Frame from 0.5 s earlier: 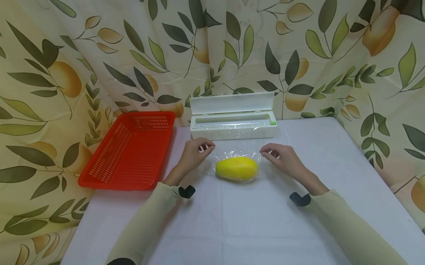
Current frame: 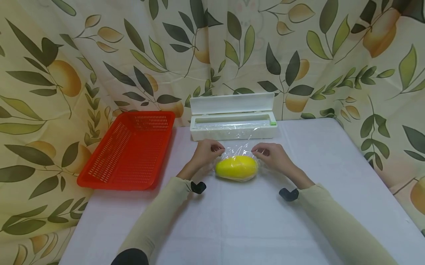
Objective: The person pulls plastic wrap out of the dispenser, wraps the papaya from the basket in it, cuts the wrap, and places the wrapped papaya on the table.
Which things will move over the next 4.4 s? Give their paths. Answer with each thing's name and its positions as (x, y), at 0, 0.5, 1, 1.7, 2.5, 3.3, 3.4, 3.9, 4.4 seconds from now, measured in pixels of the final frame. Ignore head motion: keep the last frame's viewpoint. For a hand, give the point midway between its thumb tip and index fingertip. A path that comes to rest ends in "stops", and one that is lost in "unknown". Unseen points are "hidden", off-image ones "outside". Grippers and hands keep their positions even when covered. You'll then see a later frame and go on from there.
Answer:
left hand: (232, 150) (234, 155) (239, 160) (238, 159) (236, 158) (234, 170) (233, 169) (232, 165) (231, 160)
right hand: (260, 154) (260, 156) (258, 158) (255, 163) (262, 155) (266, 171) (264, 169) (258, 162) (257, 159)

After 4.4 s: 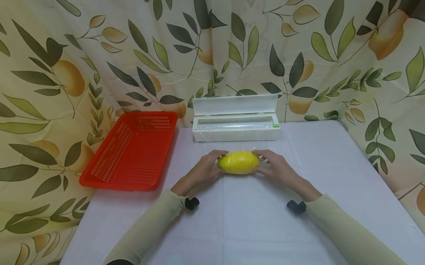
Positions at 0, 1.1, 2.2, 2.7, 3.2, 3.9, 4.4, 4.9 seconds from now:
yellow papaya: (239, 163) (238, 155) stops
left hand: (234, 162) (235, 155) (236, 150) stops
right hand: (260, 161) (258, 150) (257, 146) (257, 145) (263, 142) (275, 130) (278, 125) (278, 125)

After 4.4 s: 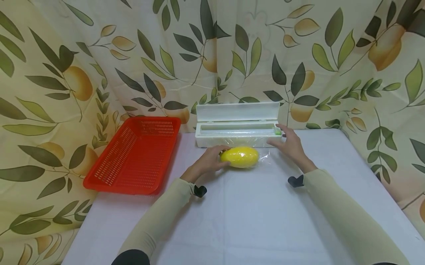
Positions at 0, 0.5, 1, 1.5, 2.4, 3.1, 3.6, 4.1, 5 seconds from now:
yellow papaya: (240, 157) (240, 157) (241, 157) (242, 158) (249, 163) stops
clear plastic wrap sheet: (240, 152) (242, 151) (244, 151) (247, 152) (265, 157) stops
left hand: (238, 156) (238, 156) (238, 156) (238, 157) (272, 137) (285, 131) stops

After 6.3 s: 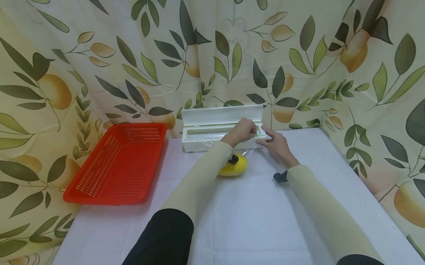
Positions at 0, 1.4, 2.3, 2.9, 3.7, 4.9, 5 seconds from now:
clear plastic wrap sheet: (237, 159) (237, 159) (237, 159) (237, 159) (237, 159) (225, 162) (225, 163)
green sliding cutter: (256, 132) (225, 136) (198, 138) (185, 138) hidden (185, 138) (185, 138)
left hand: (260, 135) (231, 136) (207, 138) (193, 138) (193, 138) (201, 151) (201, 153)

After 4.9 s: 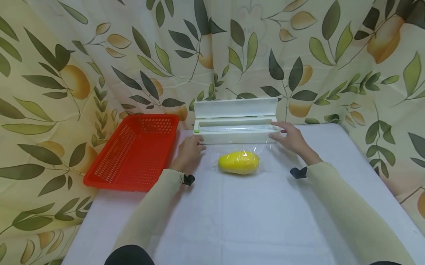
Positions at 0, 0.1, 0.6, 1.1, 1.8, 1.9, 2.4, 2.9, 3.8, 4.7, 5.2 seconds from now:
left hand: (213, 144) (212, 146) (214, 148) (211, 146) (212, 141) (212, 141) (221, 152) (236, 167) (242, 169) stops
right hand: (277, 128) (277, 129) (278, 134) (278, 134) (276, 140) (276, 140) (269, 154) (262, 169) stops

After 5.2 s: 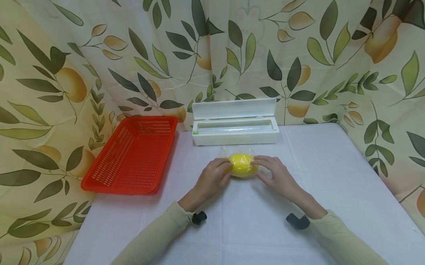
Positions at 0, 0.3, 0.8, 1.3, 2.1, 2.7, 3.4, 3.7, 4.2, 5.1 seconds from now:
left hand: (240, 169) (231, 152) (232, 148) (233, 149) (234, 163) (235, 163) (234, 157) (240, 170) (243, 182) (251, 183)
right hand: (261, 169) (263, 158) (258, 151) (261, 152) (260, 164) (259, 165) (256, 169) (256, 174) (259, 183) (260, 178)

